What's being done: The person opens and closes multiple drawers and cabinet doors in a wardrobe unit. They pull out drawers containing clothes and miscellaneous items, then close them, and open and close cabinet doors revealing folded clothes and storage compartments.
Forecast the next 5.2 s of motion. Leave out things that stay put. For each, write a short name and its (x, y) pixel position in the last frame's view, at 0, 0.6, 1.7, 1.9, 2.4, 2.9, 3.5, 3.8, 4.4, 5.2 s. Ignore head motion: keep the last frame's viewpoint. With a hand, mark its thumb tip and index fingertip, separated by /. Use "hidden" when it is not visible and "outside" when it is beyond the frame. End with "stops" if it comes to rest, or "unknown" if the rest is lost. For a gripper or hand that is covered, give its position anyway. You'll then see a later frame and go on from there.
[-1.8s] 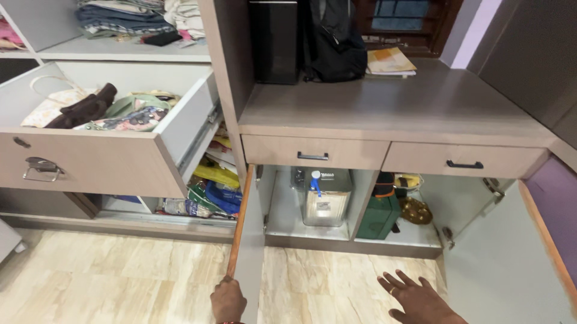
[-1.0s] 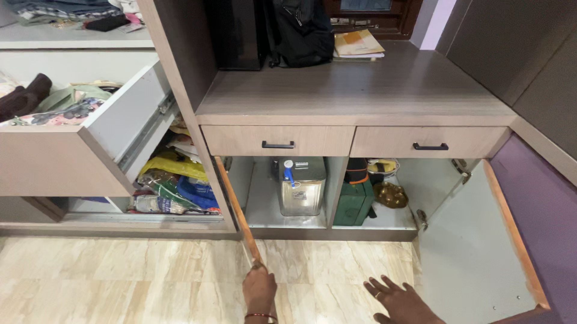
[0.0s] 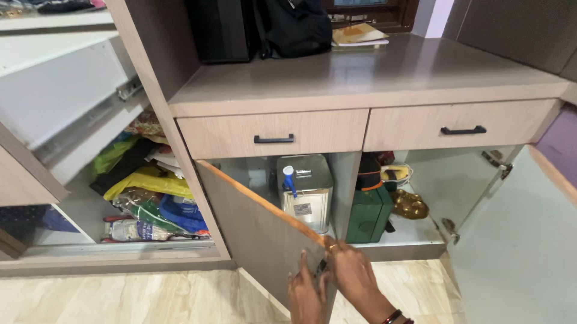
grey wooden cabinet door: (265, 245) (269, 240) (276, 217) (276, 211) (278, 203) (278, 195) (273, 185) (272, 180) (268, 179) (272, 192)
grey wooden cabinet door: (523, 248) (523, 248) (523, 248) (523, 248) (523, 248) (523, 248) (523, 248) (523, 248) (523, 248) (540, 269)
left hand: (326, 274)/(300, 252) (329, 261)/(324, 263) (344, 231)/(342, 225) (348, 221)/(346, 217) (353, 207)/(349, 206) (353, 201)/(351, 191) (352, 184)/(349, 175) (351, 178)/(348, 169) (346, 196)/(337, 179) (368, 210)/(376, 186)
right hand: (327, 258)/(327, 237) (333, 231)/(335, 216) (350, 212)/(354, 191) (353, 197)/(357, 177) (360, 187)/(363, 172) (354, 182)/(360, 183) (351, 167)/(357, 168) (350, 162)/(356, 164) (361, 175)/(367, 175) outside

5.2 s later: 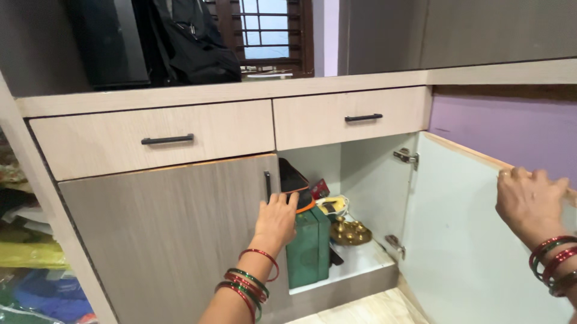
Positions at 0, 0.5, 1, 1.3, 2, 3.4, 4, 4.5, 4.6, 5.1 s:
grey wooden cabinet door: (180, 245) (180, 245) (180, 245) (180, 245) (180, 245) (180, 245) (186, 232) (192, 234) (193, 232) (189, 228)
grey wooden cabinet door: (478, 243) (507, 263) (488, 270) (469, 278) (379, 240) (324, 185) (328, 184) (325, 184) stops
left hand: (290, 226)/(293, 194) (309, 232)/(314, 196) (298, 233)/(303, 197) (291, 234)/(293, 197) (291, 238)/(292, 205) (290, 221)/(295, 191) (278, 190)/(269, 184) stops
right hand: (516, 189)/(511, 184) (576, 205)/(566, 194) (524, 194)/(526, 198) (455, 194)/(466, 191) (323, 176)/(341, 183) (295, 179)/(303, 154) (297, 185)/(303, 186) (299, 183)/(307, 185) (299, 183)/(306, 184) (295, 181)/(302, 182)

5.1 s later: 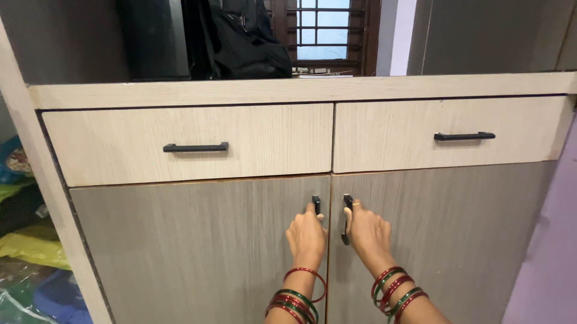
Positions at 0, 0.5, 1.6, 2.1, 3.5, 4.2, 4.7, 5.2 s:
grey wooden cabinet door: (207, 252) (207, 252) (185, 267) stops
grey wooden cabinet door: (435, 245) (437, 242) (362, 285) stops
left hand: (319, 217)/(313, 214) (317, 218)/(314, 209) (311, 219)/(299, 215) (215, 185)/(220, 173) outside outside unknown
right hand: (347, 209)/(356, 211) (346, 204)/(354, 207) (348, 211)/(357, 214) (380, 221)/(387, 220) (288, 171)/(305, 171) outside unknown

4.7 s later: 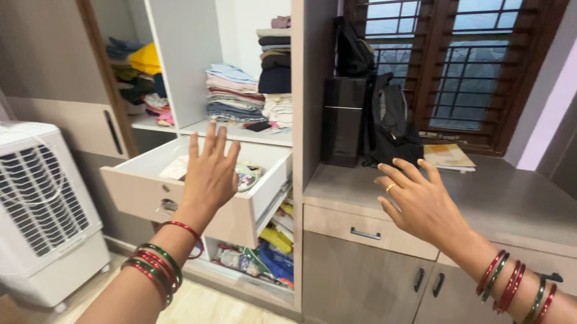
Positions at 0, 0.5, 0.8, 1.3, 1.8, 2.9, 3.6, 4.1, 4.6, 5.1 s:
beige drawer with lock and metal handle: (194, 193) (194, 193) (194, 193) (194, 193) (194, 193) (199, 187) (207, 188) (211, 187) (225, 178) (235, 172)
left hand: (232, 173)/(234, 143) (157, 206)/(159, 168) (137, 224)/(141, 190) (79, 206)/(84, 174) (93, 198)/(96, 174) (138, 191)/(145, 162) (156, 202)/(163, 170) (162, 196)/(170, 167) (182, 184)/(188, 159) (197, 176)/(201, 154)
right hand: (381, 200)/(382, 182) (350, 212)/(347, 190) (316, 219)/(311, 200) (247, 205)/(247, 188) (229, 195)/(230, 181) (225, 202)/(229, 178) (226, 210)/(232, 179) (232, 205)/(241, 176) (245, 193)/(253, 166) (255, 184)/(263, 159)

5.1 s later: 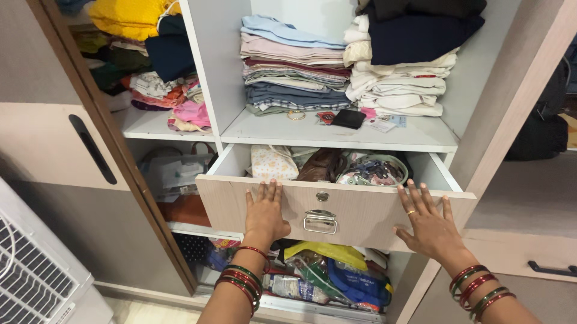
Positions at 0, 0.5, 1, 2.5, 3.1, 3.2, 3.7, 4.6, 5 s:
beige drawer with lock and metal handle: (329, 200) (330, 187) (334, 181) (333, 175) (330, 173) (330, 174) (336, 175) (334, 204) (334, 208)
left hand: (282, 224)/(277, 182) (288, 208)/(282, 169) (290, 201)/(287, 164) (305, 204)/(296, 169) (308, 206)/(299, 175) (307, 202)/(300, 172) (297, 193)/(293, 166) (299, 203)/(295, 183) (297, 200)/(294, 194)
right hand: (394, 230)/(400, 187) (391, 210)/(397, 172) (381, 207)/(378, 180) (374, 193)/(369, 171) (360, 179)/(367, 152) (359, 180)/(368, 153) (362, 185)/(375, 157) (374, 201)/(382, 193) (330, 185)/(344, 192)

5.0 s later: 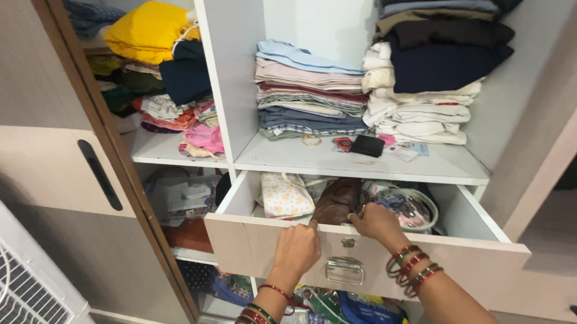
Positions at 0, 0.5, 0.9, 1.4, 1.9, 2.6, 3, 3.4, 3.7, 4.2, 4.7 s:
beige drawer with lock and metal handle: (356, 245) (359, 248) (357, 247) (360, 245) (352, 228) (346, 206) (347, 205) (344, 205) (346, 206) (341, 210) (348, 215)
brown leather handbag: (339, 202) (334, 202) (322, 199) (329, 198) (324, 190) hidden hidden hidden hidden hidden hidden
left hand: (315, 236)/(312, 228) (313, 235)/(314, 226) (311, 237)/(313, 221) (313, 234)/(316, 220) (313, 254)/(308, 225) (329, 231)/(314, 196) (329, 234)/(313, 198) (334, 234)/(322, 198) (342, 238)/(324, 213) (338, 232)/(319, 234) (344, 222)/(333, 232)
right hand: (349, 217)/(364, 224) (337, 209)/(350, 211) (335, 210)/(343, 211) (340, 212)/(349, 215) (361, 225)/(367, 224) (385, 226)/(373, 202) (392, 227)/(373, 203) (391, 226)/(370, 202) (379, 228)/(374, 205) (390, 242)/(399, 241) (381, 239)/(385, 248)

